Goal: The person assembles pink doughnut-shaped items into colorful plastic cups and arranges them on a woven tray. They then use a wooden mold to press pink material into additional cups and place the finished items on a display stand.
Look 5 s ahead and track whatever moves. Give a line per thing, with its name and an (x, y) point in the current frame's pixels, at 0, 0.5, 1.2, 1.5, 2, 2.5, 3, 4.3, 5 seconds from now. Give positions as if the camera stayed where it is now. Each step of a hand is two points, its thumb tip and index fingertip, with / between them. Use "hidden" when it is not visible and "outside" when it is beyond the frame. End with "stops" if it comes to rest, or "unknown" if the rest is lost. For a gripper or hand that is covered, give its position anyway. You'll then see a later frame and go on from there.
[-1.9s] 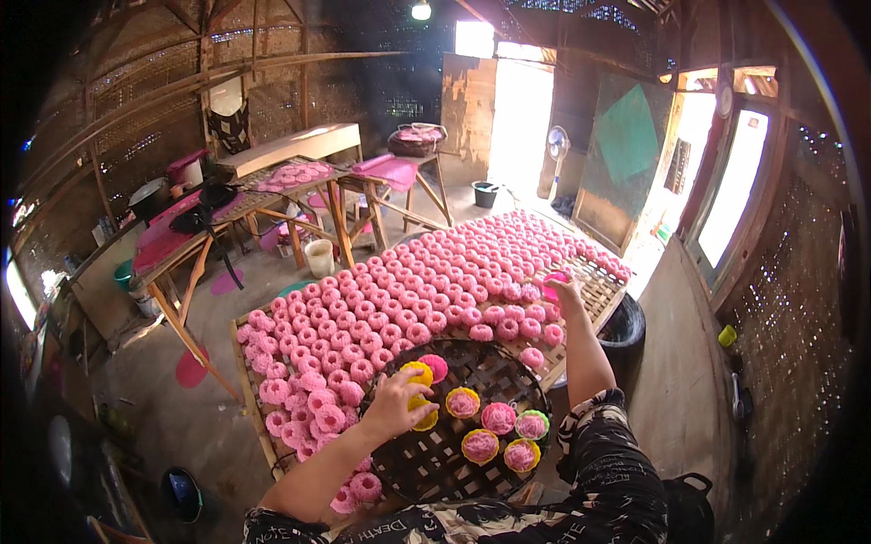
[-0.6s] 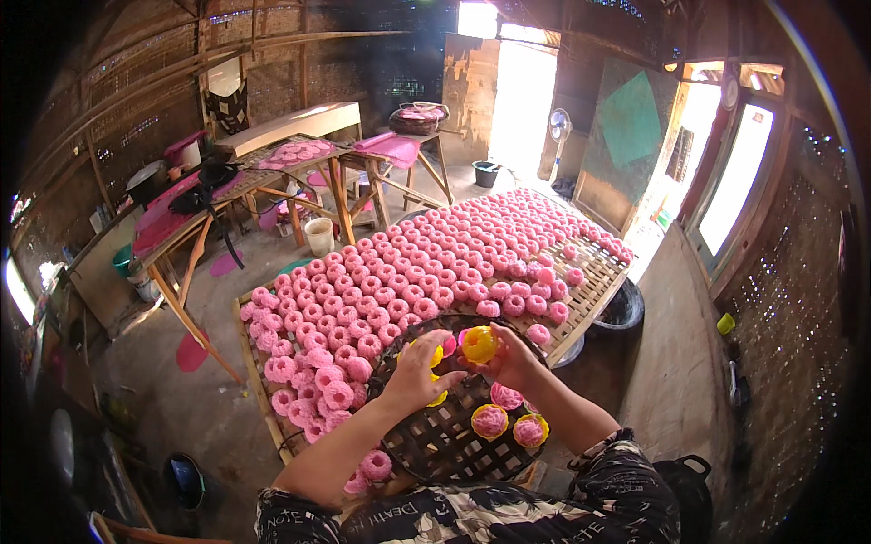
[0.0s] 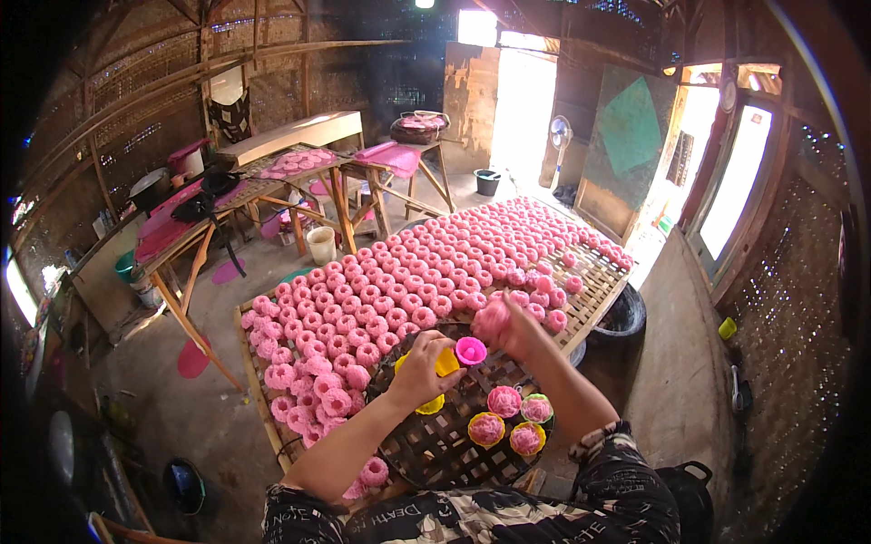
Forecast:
coral pink plastic cup: (504, 401) (504, 401) (495, 356) (470, 371) (454, 373) (431, 376) stops
yellow plastic cup: (446, 360) (454, 382) stops
yellow plastic cup: (486, 430) (486, 430) (486, 430) (486, 430) (486, 430) (486, 430) (482, 411) (600, 312) hidden
pink doughnut-shaped cake: (504, 400) (504, 400) (497, 356) (487, 362) (471, 370) (517, 280) hidden hidden hidden
pink doughnut-shaped cake: (486, 428) (486, 428) (486, 428) (486, 428) (486, 428) (486, 428) (486, 407) hidden hidden
left hand: (464, 373)/(452, 343) (443, 393)/(435, 377) (460, 391)/(454, 358) (487, 401)/(473, 336) (469, 389)/(459, 335) (426, 394)/(415, 382) (342, 427)/(328, 415) (303, 451)/(290, 443) (351, 431)/(340, 418)
right hand: (507, 293)/(488, 308) (473, 370)/(471, 342) (511, 338)/(486, 342) (483, 348)/(457, 358) (478, 346)/(457, 363) (517, 268)/(523, 267) (487, 423)/(472, 400) (596, 313)/(605, 293) (558, 433)/(587, 402)

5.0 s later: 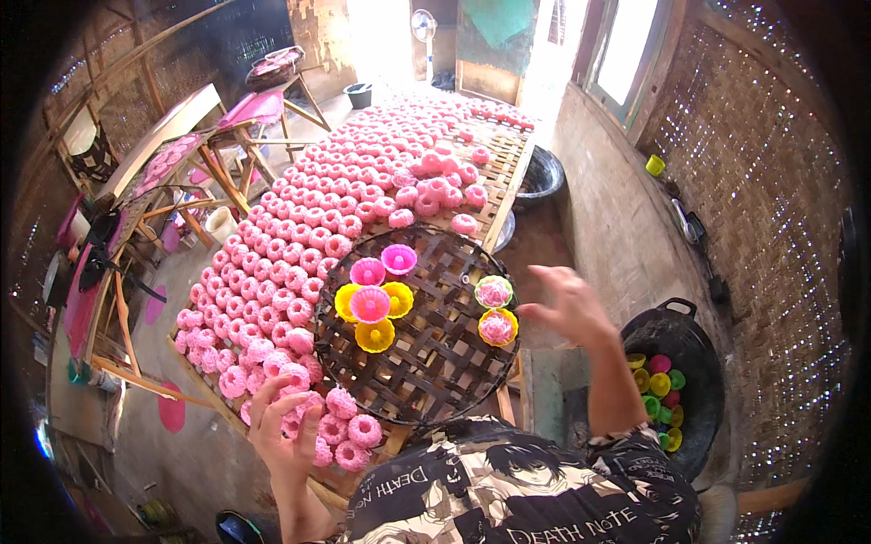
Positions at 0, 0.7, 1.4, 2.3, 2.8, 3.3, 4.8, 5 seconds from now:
magenta plastic cup: (399, 258) (399, 258) (399, 258) (399, 258) (399, 258) (399, 258) (386, 264) (381, 267)
yellow plastic cup: (498, 326) (498, 326) (498, 326) (498, 326) (504, 264) (478, 207) hidden hidden
green plastic cup: (494, 291) (481, 163) (485, 142) hidden hidden hidden hidden hidden
pink doughnut-shaped cake: (493, 292) (483, 168) hidden hidden hidden hidden hidden hidden
pink doughnut-shaped cake: (495, 328) (495, 328) (495, 328) (495, 328) (504, 263) hidden hidden hidden
left hand: (318, 407)/(301, 399) (283, 447)/(269, 446) (284, 467)/(269, 467) (392, 310)/(358, 260) (330, 354)/(315, 358) (333, 362)/(314, 357) (297, 326)/(289, 311) (309, 339)/(300, 324)
right hand: (527, 311)/(543, 268) (495, 149)/(484, 160) (471, 142)/(494, 133) (526, 316)/(524, 315) (519, 259)/(520, 261) (491, 209)/(491, 202) (525, 339)/(515, 335) (520, 347)/(516, 331)

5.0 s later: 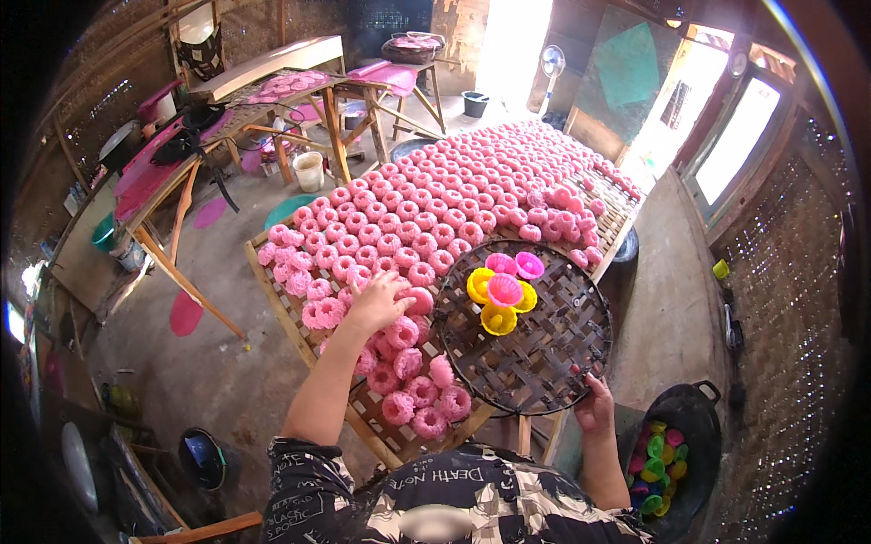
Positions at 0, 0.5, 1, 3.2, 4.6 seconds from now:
round dark woven tray: (523, 328) (589, 326) (656, 357) hidden (670, 469)
magenta plastic cup: (529, 265) (614, 244) (699, 274) hidden hidden
pink plastic cup: (501, 265) (582, 239) (674, 267) hidden hidden
coral pink plastic cup: (505, 290) (593, 282) (701, 335) hidden hidden
yellow plastic cup: (482, 284) (558, 270) (660, 302) hidden hidden
yellow plastic cup: (498, 318) (580, 325) (673, 360) hidden hidden
yellow plastic cup: (523, 296) (614, 292) (699, 313) hidden hidden
left hand: (415, 303)/(407, 286) (435, 326)/(433, 307) (411, 357)/(408, 324) (392, 411)/(380, 390) (397, 282)/(410, 280)
right hand: (591, 376)/(591, 362) (674, 398)/(669, 379) (723, 431)/(714, 411) unknown

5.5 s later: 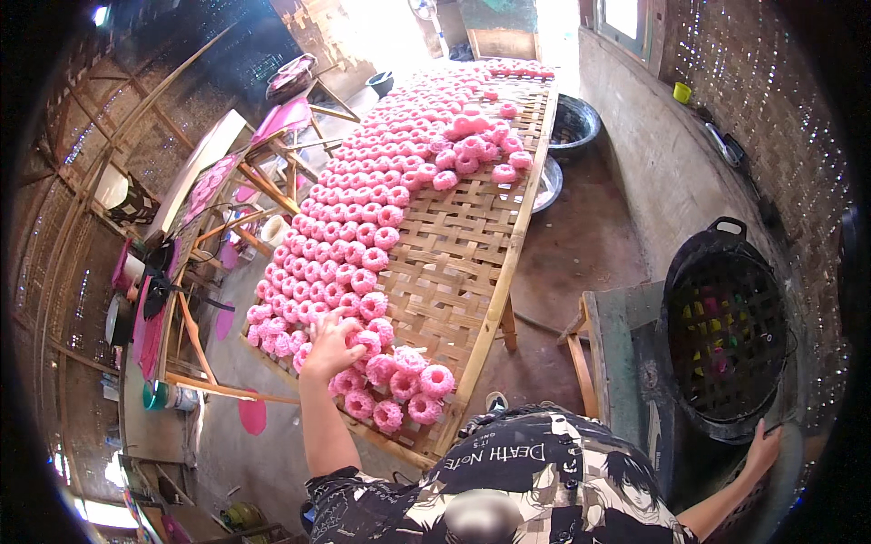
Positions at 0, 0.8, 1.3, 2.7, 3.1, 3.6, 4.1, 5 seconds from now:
round dark woven tray: (727, 335) (727, 335) (727, 335) (711, 308) (428, 323) (231, 460) (223, 482) (177, 473)
black basin with handles: (724, 335) (724, 335) (724, 335) (704, 312) (411, 309) (242, 464) (231, 487) (183, 476)
left hand: (364, 351)/(357, 332) (379, 279)/(370, 274) (340, 251)/(332, 245) (305, 476)/(299, 468) (279, 538)/(258, 481) (288, 523)/(283, 518) (302, 527)/(293, 524) (219, 508)/(219, 509)
right hand: (765, 421)/(783, 425) (771, 438)/(783, 437) (692, 447)/(667, 452) (709, 436)/(705, 429) (531, 519)/(550, 476) (299, 459)/(292, 441) (240, 433)/(223, 414) (184, 438)/(180, 431)

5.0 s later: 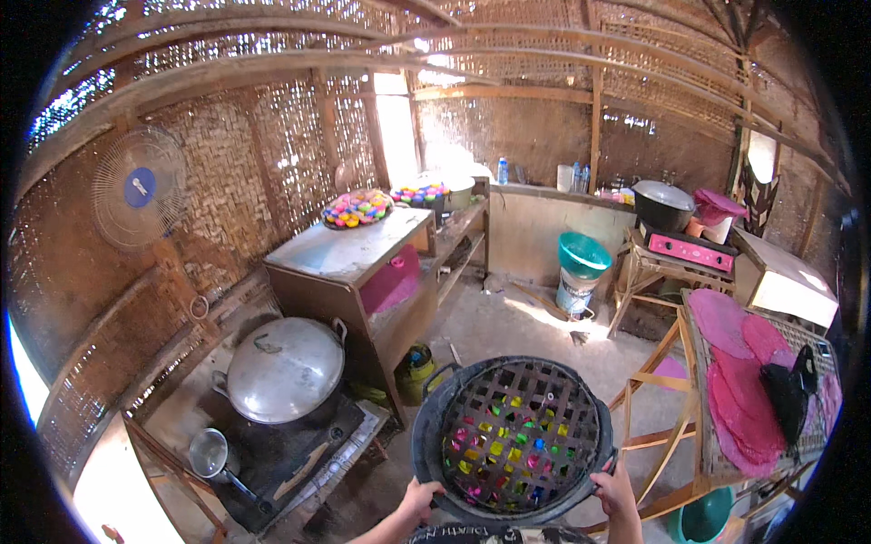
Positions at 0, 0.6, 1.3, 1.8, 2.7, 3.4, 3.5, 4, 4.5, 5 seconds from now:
round dark woven tray: (521, 437) (514, 352) (531, 289) (516, 227) (460, 273) (448, 298) (439, 303) (403, 276) stops
black basin with handles: (513, 442) (504, 359) (526, 301) (547, 286) (563, 278) (548, 268) (545, 264) (529, 251) (494, 226) (480, 219)
left hand: (442, 487)/(439, 477) (455, 412)/(449, 405) (528, 315)/(517, 316) (516, 254)/(506, 255) (467, 287)/(459, 290) (464, 300)/(460, 307) (455, 304)/(453, 310) (430, 271)/(417, 273) (495, 250)/(493, 245) (498, 232)/(494, 231)
right hand: (593, 477)/(606, 467) (574, 371)/(577, 364) (583, 307)/(585, 301) (597, 287)/(599, 283) (600, 279)/(594, 275) (586, 256)/(589, 254) (582, 253)/(584, 251) (566, 240)/(567, 238) (528, 218)/(527, 217) (498, 214)/(499, 215)

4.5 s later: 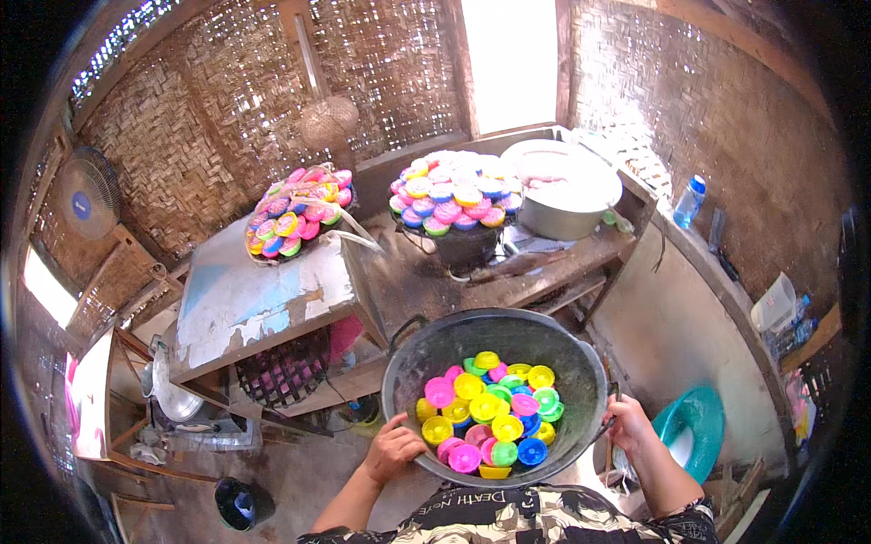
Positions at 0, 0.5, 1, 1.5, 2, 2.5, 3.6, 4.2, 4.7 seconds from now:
black basin with handles: (494, 396) (475, 365) (502, 335) (492, 327) (471, 323) (471, 324) (469, 331) stops
left hand: (422, 454)/(422, 449) (452, 438)/(437, 436) (499, 400)/(493, 405) (502, 375)/(500, 383) (513, 358)/(478, 377) (495, 365)/(486, 366) (489, 372)/(481, 377) (494, 374)/(483, 377) (500, 374)/(484, 376)
right hand: (605, 411)/(611, 404) (580, 333)/(581, 336) (560, 280)/(557, 259) (535, 369)/(508, 396) (456, 317)/(443, 328) (466, 372)/(447, 383) (416, 292)/(407, 289) (434, 322)/(421, 325) (490, 350)/(481, 362)

